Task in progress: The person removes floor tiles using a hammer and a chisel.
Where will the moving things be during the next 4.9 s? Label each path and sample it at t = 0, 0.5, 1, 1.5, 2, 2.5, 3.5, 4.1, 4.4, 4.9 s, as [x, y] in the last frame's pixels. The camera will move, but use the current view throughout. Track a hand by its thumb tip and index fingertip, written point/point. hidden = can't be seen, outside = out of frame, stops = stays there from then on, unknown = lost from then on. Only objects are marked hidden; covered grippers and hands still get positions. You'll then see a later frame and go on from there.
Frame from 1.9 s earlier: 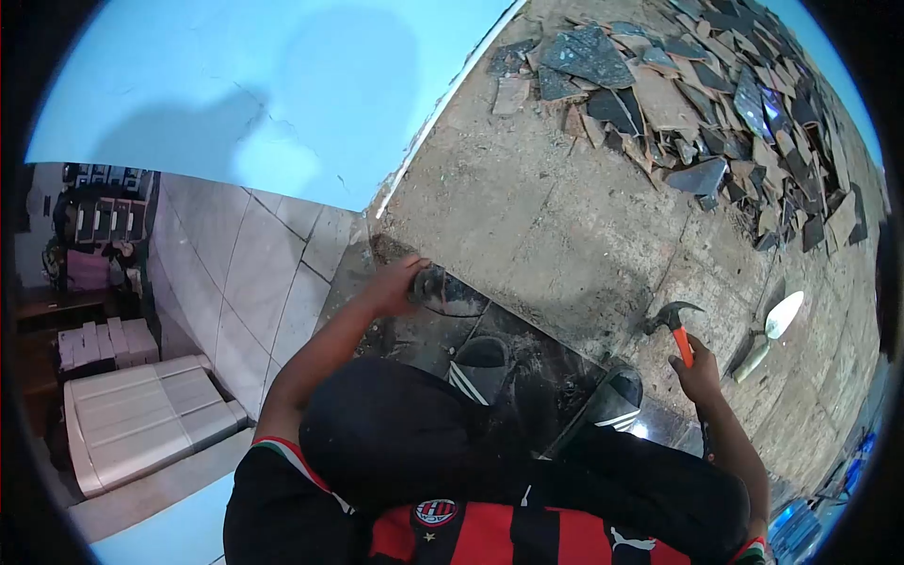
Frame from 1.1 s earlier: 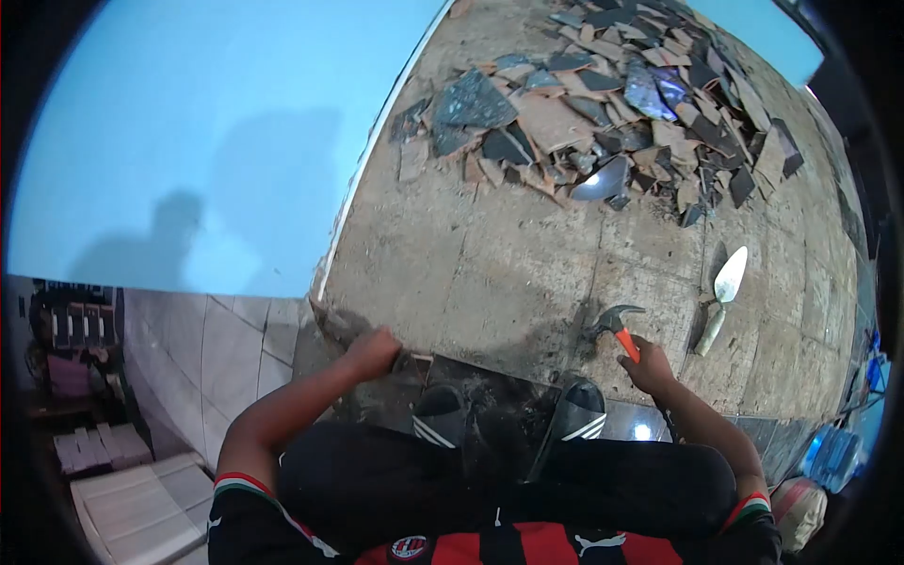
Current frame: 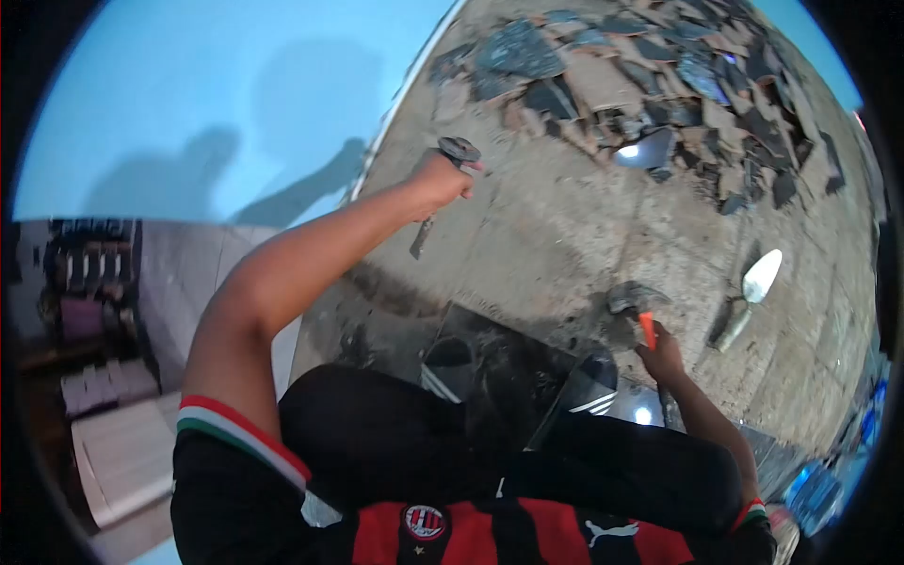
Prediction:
claw hammer with orange and black handle: [648, 329] [648, 328] [643, 318] [583, 218] [451, 166] [401, 195] [438, 114] [397, 84] [421, 189] [472, 175]
chisel with round hand guard: [451, 167] [446, 236] [438, 240] [394, 246] [390, 247] [404, 244] [409, 242] [412, 242] [412, 243] [416, 267]
left hand: [472, 184]/[476, 166] [471, 238]/[463, 246] [457, 241]/[451, 249] [415, 240]/[416, 253] [409, 241]/[409, 254] [419, 242]/[419, 256] [423, 244]/[422, 256] [425, 244]/[424, 256] [425, 241]/[425, 254] [428, 264]/[420, 265]
right hand: [638, 348]/[649, 322] [641, 345]/[653, 319] [634, 334]/[645, 316] [585, 234]/[584, 206] [455, 177]/[448, 151] [404, 201]/[403, 184] [437, 124]/[445, 108] [398, 100]/[406, 83] [427, 192]/[425, 180] [472, 184]/[479, 167]

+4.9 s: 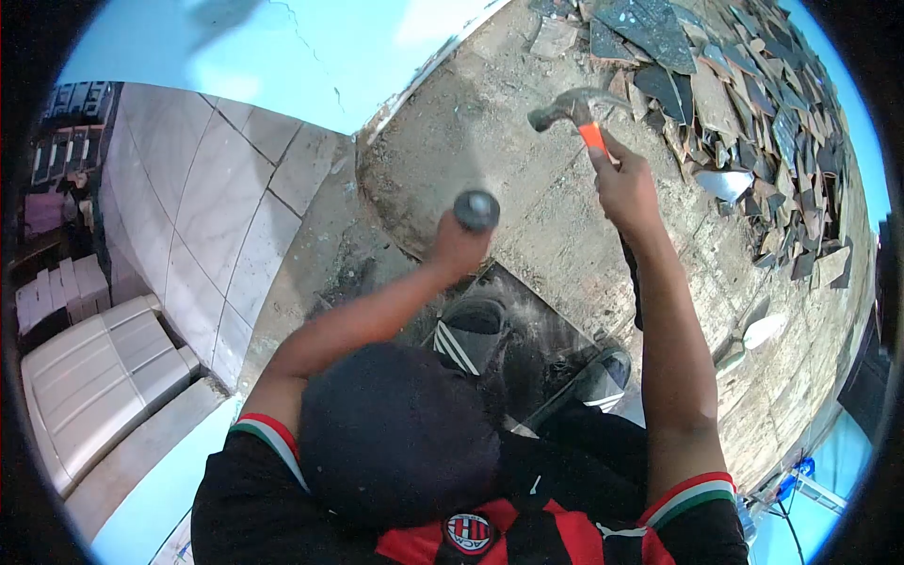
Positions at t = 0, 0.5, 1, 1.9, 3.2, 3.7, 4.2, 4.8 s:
claw hammer with orange and black handle: [593, 140] [594, 149] [629, 102] [582, 146] [659, 102] [591, 149] [583, 150] [561, 143]
chisel with round hand guard: [475, 215] [476, 181] [470, 178] [470, 182] [464, 174] [463, 176] [439, 148] [455, 167]
left hand: [493, 216]/[480, 213] [494, 189]/[484, 194] [487, 193]/[479, 195] [485, 194]/[479, 195] [476, 188]/[471, 190] [477, 196]/[473, 185] [455, 165]/[445, 164] [467, 185]/[461, 182]
right hand: [595, 152]/[600, 134] [596, 159]/[600, 145] [623, 120]/[632, 100] [584, 159]/[587, 137] [646, 109]/[655, 98] [590, 161]/[596, 143] [582, 161]/[588, 146] [556, 160]/[565, 140]

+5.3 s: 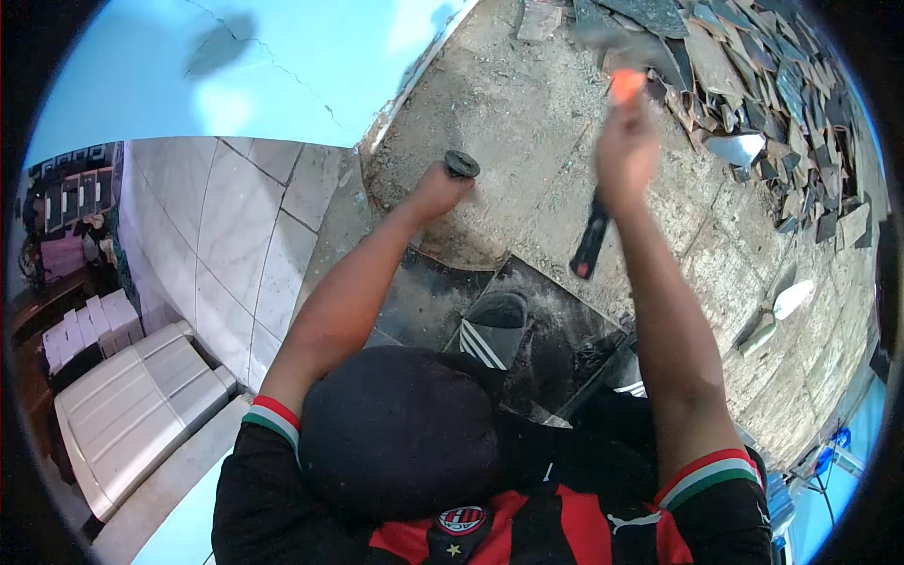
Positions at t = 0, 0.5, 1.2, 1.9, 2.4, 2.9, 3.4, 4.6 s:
claw hammer with orange and black handle: [626, 88] [583, 130] [603, 124] [599, 81] [539, 143] [556, 137] [636, 90] [559, 160]
chisel with round hand guard: [459, 168] [440, 185] [432, 152] [447, 161] [438, 161] stops
left hand: [473, 183]/[470, 178] [472, 185]/[455, 178] [457, 160]/[439, 165] [465, 173]/[456, 164] [458, 173]/[453, 166] [451, 163]/[445, 158] [458, 180]/[448, 169] [453, 169]/[445, 163]
right hand: [614, 106]/[613, 97] [583, 142]/[589, 122] [600, 134]/[608, 115] [594, 94]/[602, 75] [539, 155]/[544, 129] [553, 148]/[565, 130] [601, 121]/[616, 99] [557, 178]/[568, 150]

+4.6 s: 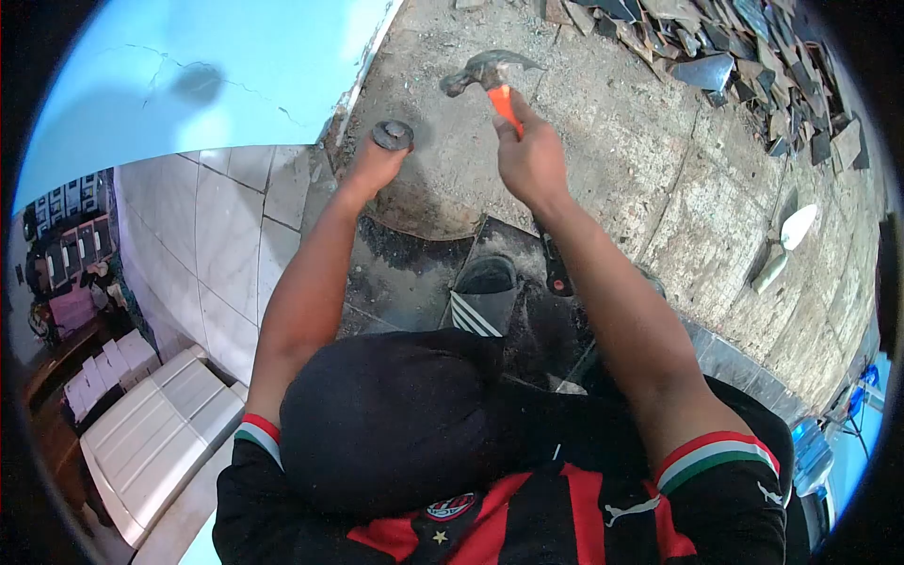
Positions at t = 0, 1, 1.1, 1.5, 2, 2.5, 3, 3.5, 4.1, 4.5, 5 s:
claw hammer with orange and black handle: [504, 106] [450, 122] [455, 118] [457, 115] [525, 80] [512, 85] [544, 83] [595, 61] [532, 115] [525, 112] [522, 113]
chisel with round hand guard: [391, 138] [396, 140] [395, 140] [397, 138] [333, 125] [377, 126] [403, 139] [401, 139] [423, 161] [411, 149] [419, 144]
left hand: [411, 142]/[404, 139] [418, 148]/[408, 138] [418, 148]/[408, 137] [417, 146]/[410, 137] [363, 126]/[356, 128] [400, 134]/[391, 129] [419, 150]/[411, 137] [415, 153]/[411, 139] [422, 175]/[414, 166] [417, 152]/[407, 148] [420, 145]/[408, 135]
right hand: [504, 123]/[513, 95] [467, 131]/[467, 97] [468, 130]/[466, 96] [473, 122]/[477, 86] [524, 97]/[535, 71] [508, 96]/[522, 75] [516, 105]/[542, 75] [562, 76]/[584, 52] [527, 131]/[536, 116] [516, 129]/[520, 121] [510, 130]/[515, 123]

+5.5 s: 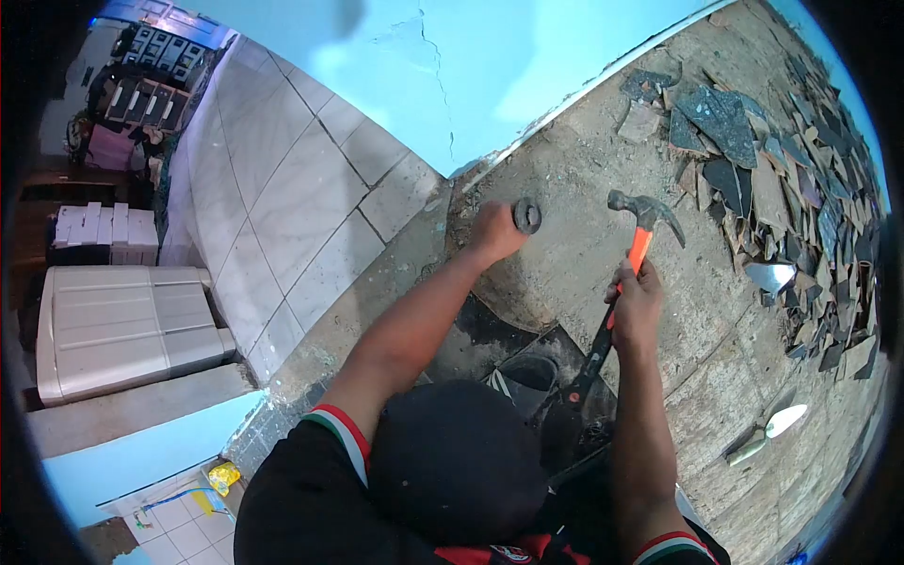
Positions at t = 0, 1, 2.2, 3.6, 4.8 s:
claw hammer with orange and black handle: [637, 251] [716, 261] [703, 239] [646, 249] [603, 244]
chisel with round hand guard: [524, 216] [526, 219] [533, 220] [535, 233] [539, 230]
left hand: [530, 223]/[521, 217] [529, 225]/[525, 216] [529, 228]/[525, 222] [536, 244]/[529, 239] [537, 238]/[530, 232]
right hand: [625, 260]/[623, 252] [708, 257]/[689, 253] [700, 239]/[679, 248] [638, 252]/[630, 267] [598, 249]/[597, 270]

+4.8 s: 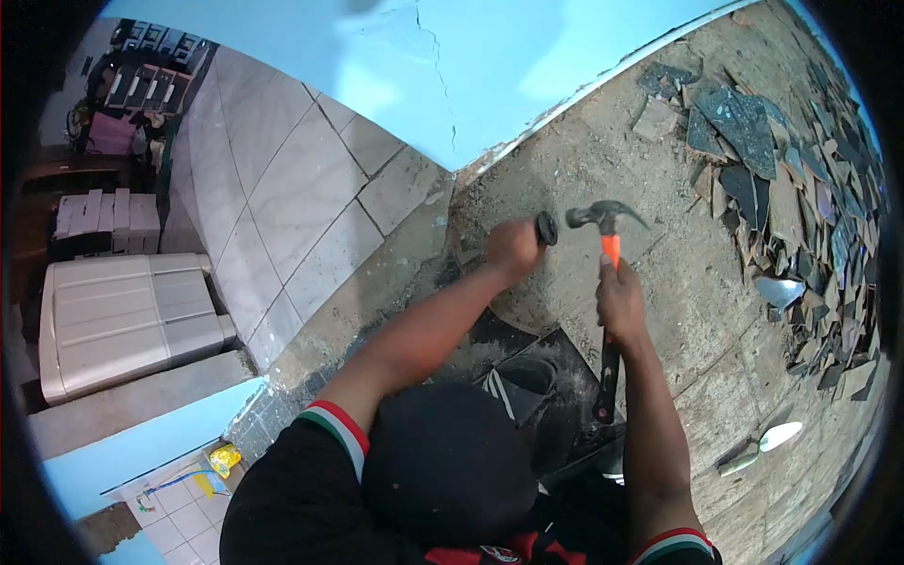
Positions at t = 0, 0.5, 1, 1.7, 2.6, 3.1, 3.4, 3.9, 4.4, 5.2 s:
claw hammer with orange and black handle: [610, 253] [690, 246] [665, 247] [620, 265] [704, 250] [714, 229] [639, 250] [643, 261] [730, 252] [642, 249]
chisel with round hand guard: [544, 230] [565, 259] [554, 245] [554, 245] [571, 259] [561, 240] [569, 251] [567, 249] [563, 252] [570, 249]
left hand: [541, 238]/[535, 231] [564, 273]/[558, 259] [555, 263]/[540, 257] [554, 264]/[542, 253] [585, 275]/[574, 265] [572, 258]/[559, 252] [576, 267]/[560, 259] [571, 266]/[556, 259] [577, 273]/[565, 269] [583, 264]/[567, 263]
right hand: [605, 257]/[603, 279] [688, 245]/[676, 268] [656, 259]/[648, 274] [616, 275]/[613, 290] [698, 253]/[687, 276] [709, 239]/[698, 247] [643, 260]/[641, 269] [641, 266]/[641, 278] [723, 256]/[713, 269] [644, 261]/[643, 278]

